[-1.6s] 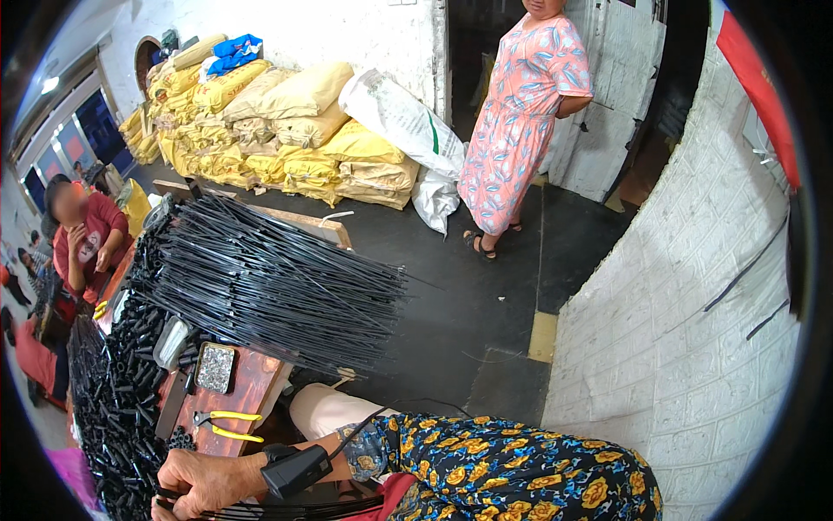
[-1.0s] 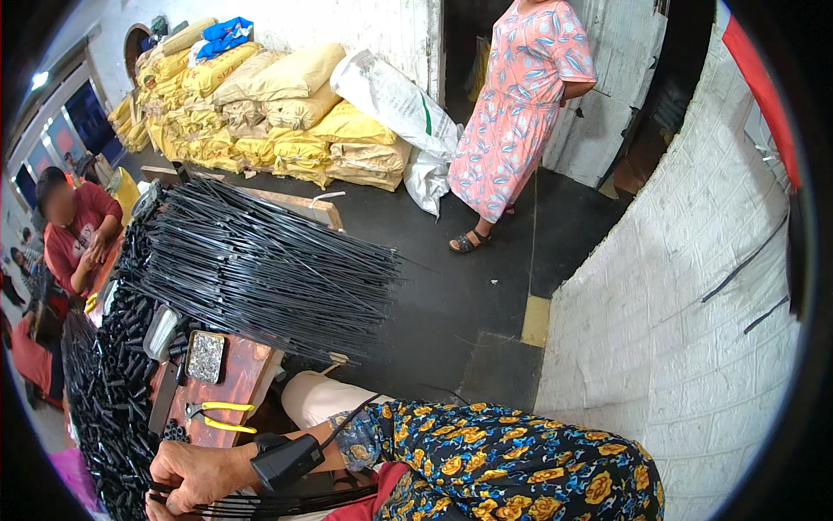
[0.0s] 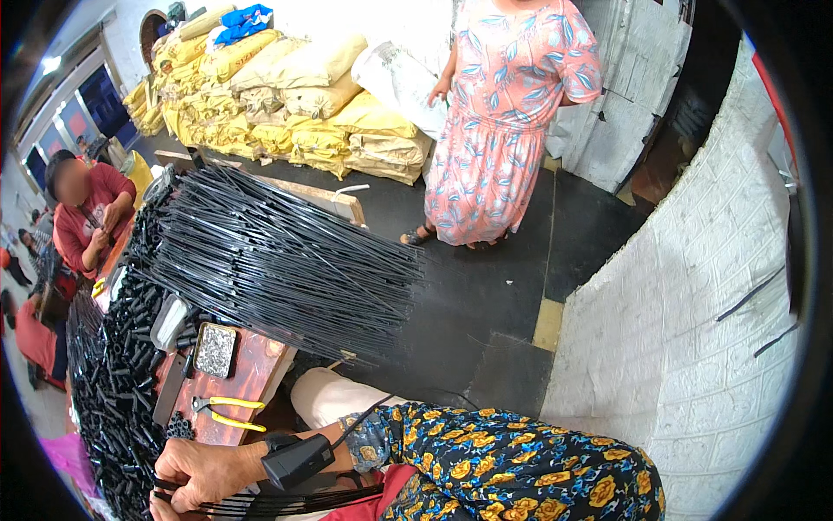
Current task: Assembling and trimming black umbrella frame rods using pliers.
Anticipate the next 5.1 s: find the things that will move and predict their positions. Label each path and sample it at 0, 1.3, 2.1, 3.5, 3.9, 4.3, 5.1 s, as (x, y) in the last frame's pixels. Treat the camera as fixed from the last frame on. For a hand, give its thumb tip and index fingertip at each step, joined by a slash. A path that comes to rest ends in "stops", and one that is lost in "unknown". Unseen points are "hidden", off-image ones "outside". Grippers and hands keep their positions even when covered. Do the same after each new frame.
bundle of black umbrella ribs: (271, 503) (275, 512) (245, 518) hidden (274, 519) (248, 497) (255, 508)
left hand: (179, 508)/(158, 490) outside/(162, 511) (176, 500)/(159, 478) (169, 518)/(163, 504) outside/(157, 491) (149, 474)/(148, 461) (146, 487)/(149, 478)
right hand: (183, 513)/(186, 506) outside/(197, 517) (178, 492)/(181, 493) (176, 516)/(193, 512) (176, 520)/(186, 509) (165, 480)/(176, 483) (164, 491)/(176, 492)

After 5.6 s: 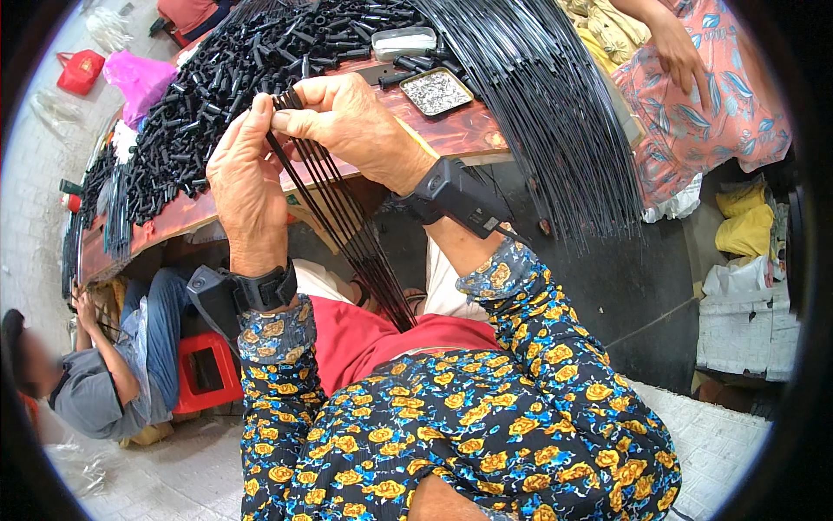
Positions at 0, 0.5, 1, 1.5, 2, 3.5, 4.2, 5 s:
bundle of black umbrella ribs: (341, 219) (361, 201) (351, 203) (361, 190) (355, 185) (332, 222) (332, 241) (320, 244)
black plastic notched cap: hidden hidden hidden hidden hidden (238, 107) (249, 114) (241, 126)
left hand: (256, 104)/(267, 99) (238, 130)/(250, 121) (246, 178)/(246, 169) (271, 148)/(270, 145) (267, 159)/(266, 155) (218, 114)/(233, 97) (227, 112)/(237, 94) (214, 132)/(230, 118)
right hand: (276, 121)/(290, 133) (303, 86)/(305, 98) (317, 97)/(311, 106) (338, 85)/(332, 91) (334, 88)/(326, 94) (285, 141)/(290, 150) (268, 152)/(273, 160) (256, 168)/(272, 169)

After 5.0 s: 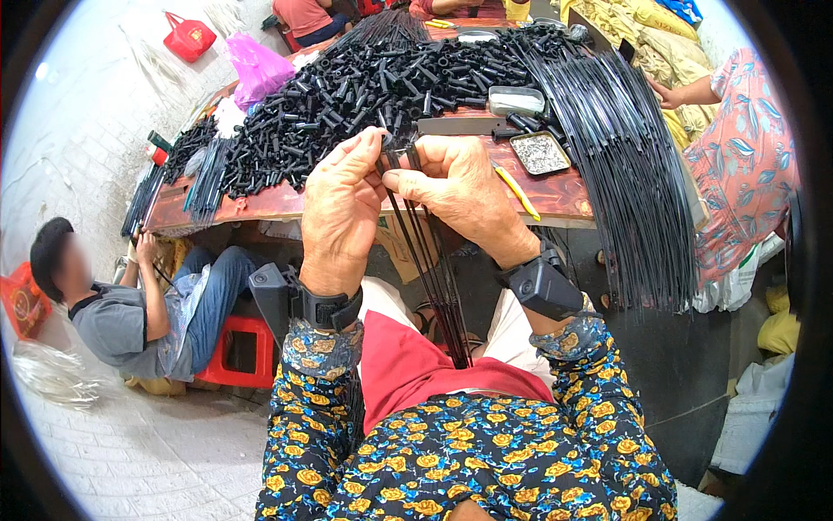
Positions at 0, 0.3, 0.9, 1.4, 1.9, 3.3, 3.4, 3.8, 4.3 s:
bundle of black umbrella ribs: (431, 260) (429, 258) (432, 254) (440, 260) (451, 270) (479, 299) (481, 298) (484, 286) (466, 283)
black plastic notched cap: (388, 141) (387, 140) (396, 141) (413, 147) hidden (432, 171) (434, 173) (436, 167) (427, 161)
left hand: (363, 137)/(378, 130) (365, 137)/(380, 130) (374, 134)/(390, 130) (386, 137)/(403, 132) (390, 155)/(397, 135) (414, 176)/(425, 150) (421, 178)/(434, 152) (427, 171)/(442, 151) (393, 165)/(419, 155)
right hand: (392, 180)/(403, 186) (394, 180)/(399, 183) (396, 178)/(398, 181) (404, 179)/(426, 200) (394, 183)/(394, 184) (446, 182)/(459, 212) (449, 183)/(463, 211) (456, 174)/(465, 207) (429, 187)/(434, 208)

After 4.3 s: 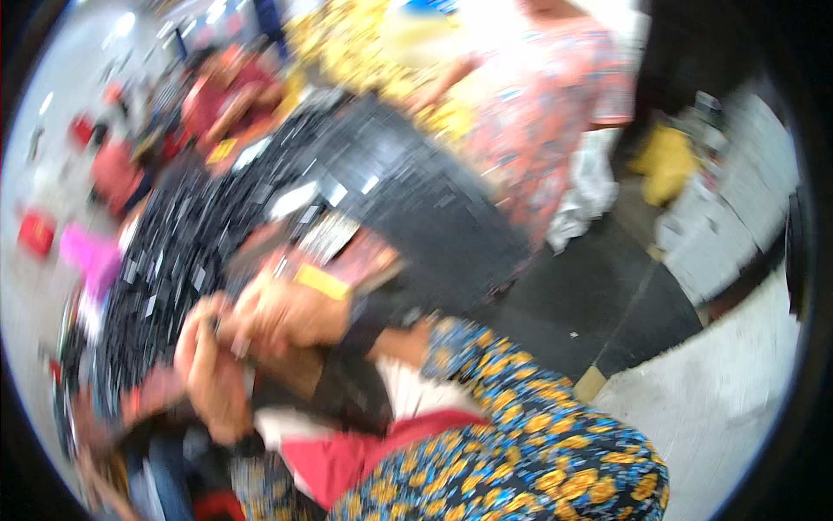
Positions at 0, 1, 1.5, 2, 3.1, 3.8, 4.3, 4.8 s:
bundle of black umbrella ribs: (302, 384) (276, 377) (272, 373) (272, 379) (301, 390) (291, 382) (275, 371) (276, 377)
black plastic notched cap: (219, 311) (208, 307) (208, 306) (207, 316) (213, 318) (222, 299) (211, 288) (215, 295)
left hand: (200, 326)/(216, 306) (198, 314)/(205, 292) (195, 316)/(206, 295) (192, 322)/(210, 293) (200, 322)/(202, 298) (217, 305)/(210, 285) (201, 316)/(203, 302) (214, 314)/(218, 307)
right hand: (229, 331)/(245, 342) (225, 321)/(235, 333) (224, 313)/(243, 328) (223, 323)/(232, 333) (223, 342)/(245, 334) (230, 319)/(237, 318) (222, 310)/(237, 318) (227, 317)/(234, 320)

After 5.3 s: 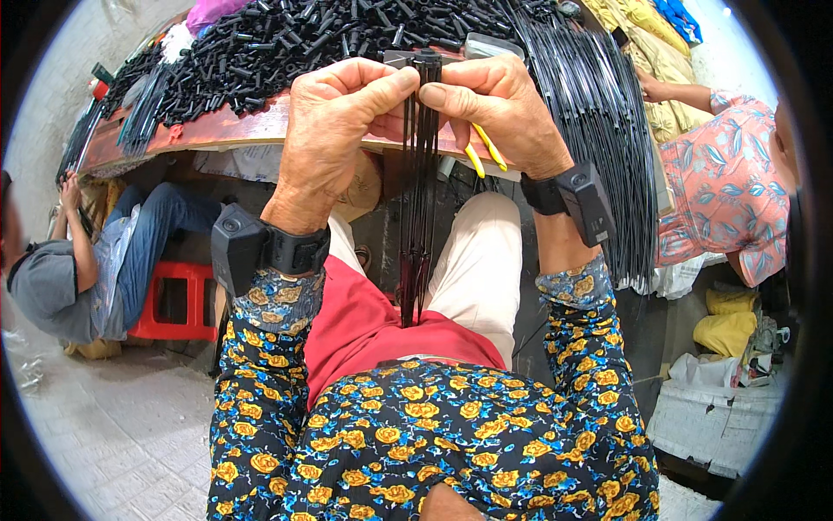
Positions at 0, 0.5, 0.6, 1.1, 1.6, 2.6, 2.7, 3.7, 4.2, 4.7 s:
bundle of black umbrella ribs: (419, 193) (418, 192) (418, 193) (436, 195) (411, 146) (419, 202) (403, 209) (417, 216) (401, 245) (379, 250)
black plastic notched cap: (426, 60) (428, 59) (427, 62) (450, 69) (408, 8) (408, 105) (385, 111) (360, 106) (342, 135) (293, 138)
left hand: (406, 77)/(408, 83) (413, 73)/(409, 88) (416, 76)/(408, 91) (447, 90)/(468, 75) (426, 31)/(402, 7) (363, 106)/(397, 111) (356, 108)/(389, 107) (316, 87)/(358, 75) (299, 119)/(339, 99) (266, 135)/(340, 131)
right hand: (426, 95)/(435, 120) (428, 90)/(424, 106) (430, 97)/(420, 105) (461, 108)/(429, 126) (390, 167)/(372, 141) (426, 134)/(429, 104) (418, 129)/(422, 105) (406, 114)/(415, 103) (403, 158)/(381, 171) (318, 129)/(299, 163)

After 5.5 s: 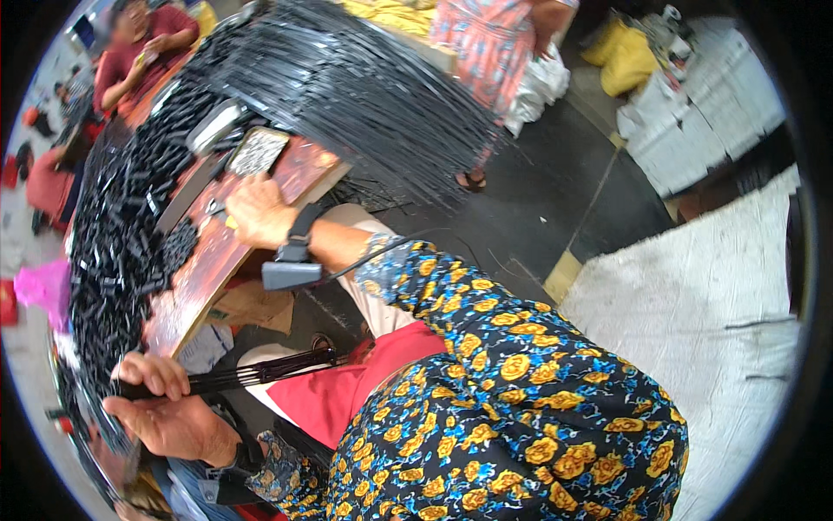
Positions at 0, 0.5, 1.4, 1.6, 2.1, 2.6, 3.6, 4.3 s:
bundle of black umbrella ribs: (232, 378) (264, 368) (258, 375) (256, 379) (223, 378) (212, 386) (218, 400) (209, 391)
yellow-handled pliers: (234, 216) (227, 233) (203, 331) (196, 336) (193, 329) (190, 330) (221, 334) (212, 339)
black plastic notched cap: (128, 389) (153, 379) (165, 390) (166, 393) (162, 368) (162, 373) (180, 389) (162, 386)
left hand: (108, 403)/(139, 382) (122, 385)/(156, 350) (136, 394)/(154, 346) (137, 399)/(162, 352) (132, 381)/(163, 325) (134, 386)/(165, 330) (204, 392)/(175, 336) (129, 404)/(168, 334)
right hand: (237, 226)/(247, 213) (212, 261)/(207, 274) (235, 325)/(192, 297) (230, 326)/(184, 300) (226, 302)/(182, 279) (216, 306)/(176, 287) (261, 330)/(231, 322) (244, 337)/(203, 332)

